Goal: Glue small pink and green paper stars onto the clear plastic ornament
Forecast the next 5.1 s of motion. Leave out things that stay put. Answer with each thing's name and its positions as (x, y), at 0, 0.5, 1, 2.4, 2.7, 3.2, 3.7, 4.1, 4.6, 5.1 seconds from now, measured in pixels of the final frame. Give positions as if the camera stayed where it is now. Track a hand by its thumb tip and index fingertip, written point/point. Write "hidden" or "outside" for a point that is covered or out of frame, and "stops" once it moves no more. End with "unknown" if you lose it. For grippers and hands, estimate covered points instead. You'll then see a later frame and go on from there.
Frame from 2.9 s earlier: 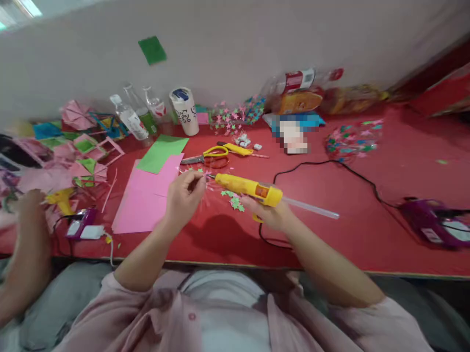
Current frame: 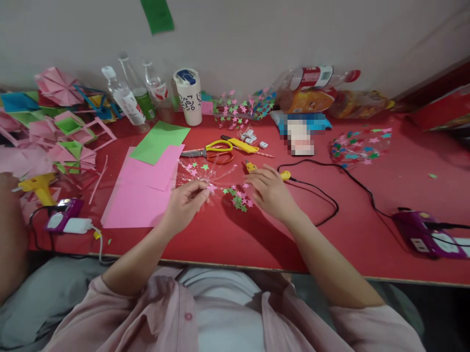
small pink paper star: (211, 188) (210, 200) (207, 180) (211, 182) (209, 182) (209, 181) stops
left hand: (208, 190)/(208, 198) (209, 200)/(205, 205) (200, 182)/(198, 177) (202, 186)/(208, 180) (206, 185)/(209, 180) stops
right hand: (252, 186)/(241, 185) (217, 201)/(211, 208) (216, 181)/(213, 183) (214, 183)/(211, 185) (214, 179)/(212, 181) stops

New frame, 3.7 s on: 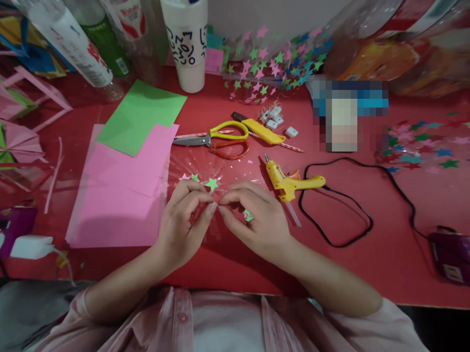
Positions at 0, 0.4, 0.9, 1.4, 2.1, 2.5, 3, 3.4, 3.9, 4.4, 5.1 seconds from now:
small pink paper star: (217, 204) (216, 202) (216, 200) (217, 200) (218, 200) (213, 207) (204, 201) (204, 203) (209, 204) stops
left hand: (212, 201)/(214, 206) (210, 202)/(212, 207) (211, 202)/(214, 208) (212, 204)/(215, 206) (212, 203)/(214, 206) (201, 204)/(207, 196) (191, 204)/(201, 198) (193, 203)/(199, 197) (194, 201)/(194, 199) (195, 199)/(194, 201) (178, 200)/(169, 215)
right hand: (222, 204)/(221, 210) (222, 204)/(219, 209) (223, 204)/(220, 209) (223, 202)/(219, 207) (221, 202)/(218, 207) (223, 205)/(218, 205) (217, 209)/(210, 199) (215, 209)/(211, 204) (220, 208)/(212, 201) (219, 204)/(212, 205) (254, 196)/(246, 186)

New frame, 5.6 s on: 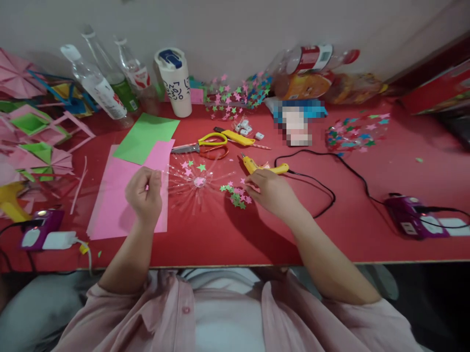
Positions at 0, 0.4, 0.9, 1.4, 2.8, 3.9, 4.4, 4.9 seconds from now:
yellow hot glue gun: (258, 169) (258, 169) (258, 169) (258, 169) (262, 191) (262, 192) (263, 192) (259, 194)
small pink paper star: hidden hidden hidden (238, 198) (213, 176) (217, 180) stops
left hand: (158, 170)/(158, 187) (173, 179)/(171, 174) (184, 187)/(187, 189) (237, 202)/(237, 205) (209, 179)/(210, 187) (213, 180)/(215, 188) (213, 180)/(215, 188) (215, 183)/(219, 186)
right hand: (246, 184)/(246, 186) (236, 190)/(238, 191) (238, 188)/(241, 194) (241, 204)/(236, 203) (254, 201)/(248, 198) (252, 202)/(241, 195) (252, 202)/(242, 197) (249, 203)/(253, 204)

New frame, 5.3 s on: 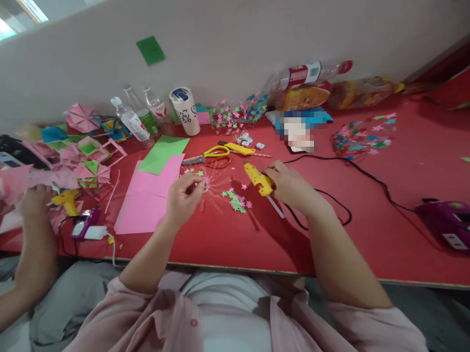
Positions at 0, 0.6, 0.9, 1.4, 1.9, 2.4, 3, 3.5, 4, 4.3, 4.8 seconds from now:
small pink paper star: (206, 181) (213, 191) (213, 195) (216, 177) (212, 183) (212, 185) (213, 185) (212, 185) (210, 182) (208, 180) (207, 179)
left hand: (202, 183)/(204, 189) (208, 192)/(207, 196) (211, 195)/(211, 200) (205, 184)/(202, 180) (206, 182)/(208, 180) (206, 188)/(211, 183) (206, 189)/(211, 184) (208, 190)/(210, 184) (206, 183)/(209, 183) (206, 180)/(206, 182) (202, 178)/(203, 180)
right hand: (269, 182)/(261, 178) (225, 195)/(222, 196) (220, 199)/(213, 202) (217, 174)/(221, 176) (213, 181)/(215, 184) (215, 185)/(213, 188) (216, 186)/(214, 186) (215, 185)/(213, 183) (214, 179)/(211, 179) stops

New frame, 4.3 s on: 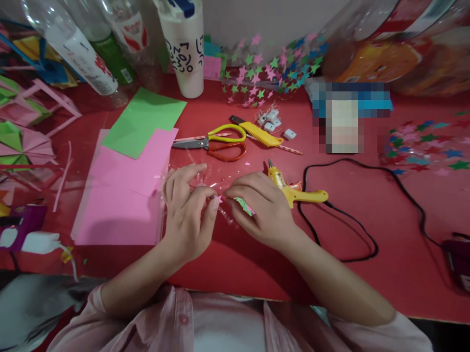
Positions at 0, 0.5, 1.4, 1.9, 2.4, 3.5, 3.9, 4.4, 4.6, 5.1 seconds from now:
clear plastic spoked ornament: (208, 194) (208, 192) (210, 191) (208, 193) (202, 200) (196, 206) stops
small pink paper star: (219, 198) (216, 195) (217, 195) (217, 193) (210, 185) (216, 189) (204, 186) (208, 192) (208, 193) (210, 188)
left hand: (215, 197)/(215, 199) (208, 192)/(210, 196) (207, 189)/(211, 196) (210, 189)/(214, 191) (193, 190)/(204, 179) (177, 205)/(181, 194) (177, 208)/(179, 197) (177, 209)/(178, 195) (175, 209)/(177, 197) (188, 209)/(187, 191)
right hand: (230, 197)/(224, 199) (228, 197)/(223, 199) (227, 201)/(220, 201) (221, 197)/(217, 192) (221, 195)/(216, 186) (223, 215)/(218, 210) (226, 207)/(219, 201) (221, 217)/(216, 209) (215, 217)/(213, 209) (207, 208)/(204, 199)

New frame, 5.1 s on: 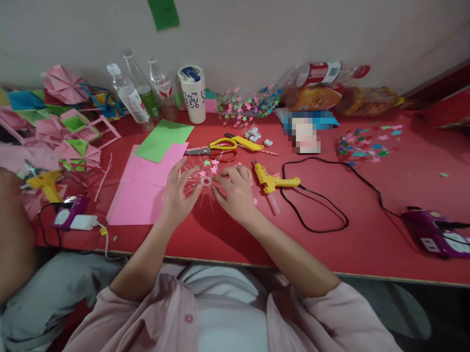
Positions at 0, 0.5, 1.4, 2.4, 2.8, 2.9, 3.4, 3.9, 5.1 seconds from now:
left hand: (200, 183)/(200, 171) (203, 182)/(202, 172) (177, 184)/(177, 175) (206, 187)/(213, 175) (200, 187)/(201, 179) (200, 187)/(203, 178) (203, 189)/(206, 179) (200, 187)/(203, 178) (198, 185)/(200, 175)
right hand: (212, 184)/(210, 181) (216, 182)/(214, 180) (211, 185)/(210, 183) (221, 184)/(219, 183) (218, 188)/(216, 186) (218, 188)/(215, 186) (217, 189)/(215, 191) (218, 188)/(215, 189) (227, 188)/(225, 185)

